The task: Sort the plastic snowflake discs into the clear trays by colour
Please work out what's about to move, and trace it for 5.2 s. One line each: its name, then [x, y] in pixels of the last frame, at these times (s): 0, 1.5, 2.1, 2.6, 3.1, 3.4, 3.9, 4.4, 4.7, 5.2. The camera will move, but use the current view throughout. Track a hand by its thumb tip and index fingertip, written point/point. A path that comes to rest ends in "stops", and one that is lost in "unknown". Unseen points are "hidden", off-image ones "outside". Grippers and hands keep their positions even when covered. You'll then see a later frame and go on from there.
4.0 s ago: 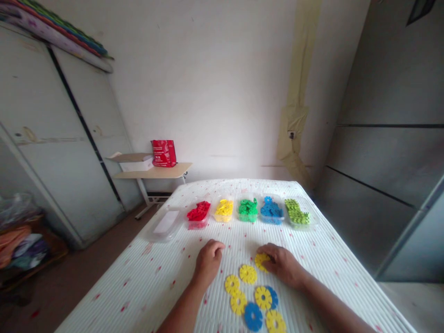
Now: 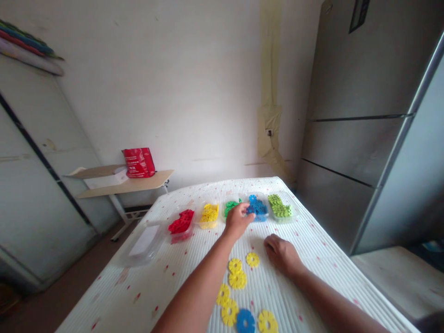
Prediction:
yellow snowflake disc: [253, 259] [239, 259] [240, 263] [242, 266] [238, 255] hidden hidden hidden hidden hidden
yellow snowflake disc: [235, 266] [235, 266] [236, 267] [240, 266] [236, 256] [215, 214] hidden hidden hidden hidden
yellow snowflake disc: [236, 278] [236, 278] [236, 278] [236, 278] [236, 278] [236, 278] [236, 278] [236, 278] [233, 278] [221, 293]
left hand: [252, 215]/[250, 206] [194, 259]/[202, 255] [194, 260]/[202, 256] [194, 260]/[202, 256] [195, 260]/[203, 256] [194, 260]/[202, 256] [205, 265]/[212, 262] [239, 301]/[233, 275] [232, 288]/[230, 276] [216, 309]/[225, 288]
right hand: [270, 246]/[267, 250] [242, 263]/[233, 260] [243, 267]/[234, 261] [243, 266]/[242, 261] [234, 249]/[236, 246] [220, 217]/[219, 213] [259, 244]/[256, 248] [264, 248]/[260, 251] stops

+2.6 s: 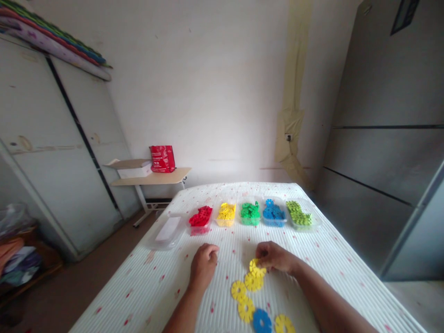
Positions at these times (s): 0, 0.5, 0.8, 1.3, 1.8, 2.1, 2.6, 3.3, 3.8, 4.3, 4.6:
yellow snowflake disc: [259, 267] [255, 256] hidden hidden hidden hidden hidden hidden hidden hidden hidden
yellow snowflake disc: [256, 267] [253, 257] [234, 213] hidden hidden hidden hidden hidden hidden hidden hidden
yellow snowflake disc: [252, 280] [252, 280] [252, 280] [252, 280] [252, 280] [250, 277] [238, 289] [230, 256] [228, 211] hidden hidden
yellow snowflake disc: [238, 290] [238, 290] [238, 290] [238, 290] [238, 291] [238, 291] [238, 292] [230, 258] [228, 211] hidden hidden
left hand: [212, 253]/[219, 251] [213, 254]/[220, 251] [212, 254]/[219, 251] [223, 260]/[229, 258] [255, 301]/[249, 274] [248, 286]/[247, 275] [233, 303]/[242, 286] [228, 269]/[233, 255] [227, 213]/[227, 203] [215, 261]/[220, 262] [215, 259]/[221, 260]
right hand: [260, 267]/[259, 263] [251, 249]/[253, 246] [240, 216]/[237, 213] [276, 248]/[273, 252] [281, 253]/[277, 256] [281, 254]/[277, 256] [282, 253]/[277, 256] [282, 254]/[277, 257] [282, 255]/[277, 257] [270, 294]/[267, 288] outside/[264, 312]

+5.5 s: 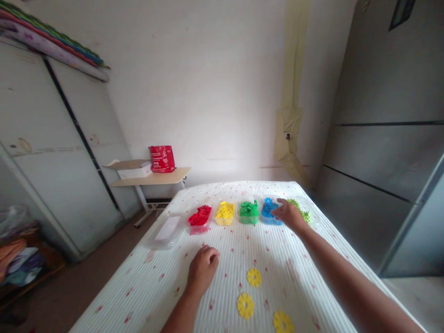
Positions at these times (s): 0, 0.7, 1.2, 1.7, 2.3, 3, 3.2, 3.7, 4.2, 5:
yellow snowflake disc: [254, 277] [254, 277] [254, 277] [256, 280] [229, 210] hidden hidden hidden hidden hidden
yellow snowflake disc: [246, 305] [246, 305] [246, 304] [253, 280] [228, 210] hidden hidden hidden hidden hidden
yellow snowflake disc: [283, 323] [283, 323] [283, 323] [283, 323] [283, 323] [285, 324] [282, 322] [226, 200] hidden hidden
clear tray of red pieces: [199, 219] [199, 219] [199, 219] [199, 219] [199, 219] [199, 219] [199, 219] [199, 219] [200, 216] [226, 268]
left hand: [214, 257]/[219, 258] [221, 264]/[226, 265] [248, 328]/[251, 297] [251, 287]/[258, 275] [232, 215]/[231, 208] outside/[287, 319] outside/[285, 318] [227, 203]/[228, 195] [207, 230]/[210, 222] [231, 301]/[234, 308]
right hand: [269, 212]/[268, 209] [262, 259]/[259, 259] [275, 249]/[271, 253] stops

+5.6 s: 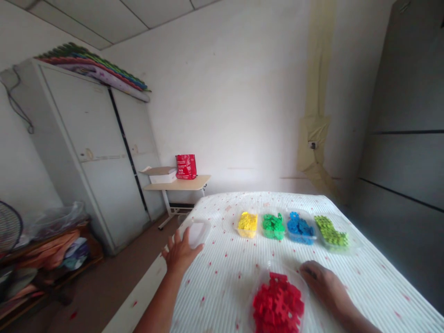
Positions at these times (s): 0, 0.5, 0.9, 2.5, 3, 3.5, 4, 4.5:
clear tray of red pieces: [278, 303] [278, 303] [278, 303] [277, 313] stops
clear lid with white label: [195, 232] [193, 231] [187, 227] [277, 302] stops
left hand: [201, 242]/[189, 228] [194, 243]/[187, 231] [187, 235]/[187, 226] [277, 332]/[268, 301] outside/[268, 304] outside/[270, 303] outside/[272, 305] [259, 303]/[259, 280]
right hand: [303, 271]/[302, 276] [303, 271]/[301, 275] [304, 271]/[301, 275] [295, 270]/[294, 277] [298, 273]/[294, 276] [296, 265]/[299, 279] [294, 272]/[294, 276] [295, 274]/[293, 277]

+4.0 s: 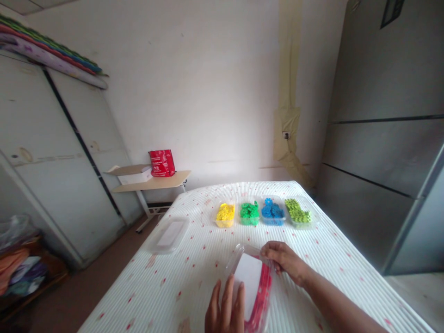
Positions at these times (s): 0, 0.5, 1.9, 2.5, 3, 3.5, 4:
clear tray of red pieces: [249, 292] [248, 291] [246, 285] stops
clear lid with white label: [246, 284] [245, 282] [245, 275] [245, 275] [249, 275] stops
left hand: [259, 323]/[243, 286] [230, 287]/[232, 267] [225, 265]/[228, 256] [227, 270]/[228, 255] [224, 274]/[227, 257] [230, 273]/[236, 249] [249, 240]/[244, 248]
right hand: [263, 252]/[263, 257] [264, 254]/[263, 257] [258, 249]/[259, 257] [260, 248]/[254, 246] [263, 243]/[257, 244] [262, 247]/[260, 256] [260, 247]/[257, 254]

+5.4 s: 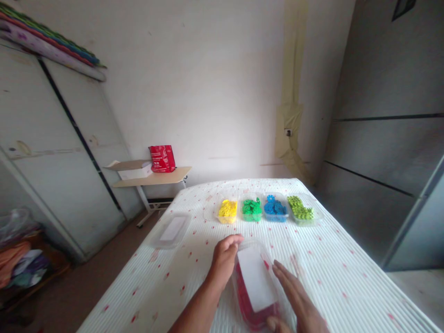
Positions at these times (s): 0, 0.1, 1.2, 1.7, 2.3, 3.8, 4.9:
clear tray of red pieces: [257, 289] [257, 289] [257, 275] [258, 275] [258, 276] [253, 283] [254, 283]
clear lid with white label: [257, 278] [255, 279] [255, 265] [255, 266] [257, 267] [255, 274] [255, 276]
left hand: [238, 244]/[244, 239] [239, 245]/[245, 241] [228, 267]/[223, 250] [233, 260]/[229, 245] [232, 261]/[231, 249] [225, 267]/[219, 256] [230, 256]/[225, 245]
right hand: [276, 321]/[272, 271] [274, 323]/[271, 273] [284, 249]/[275, 242] [280, 268]/[279, 250] [276, 248]/[281, 257] [251, 249]/[246, 233] [252, 244]/[253, 238]

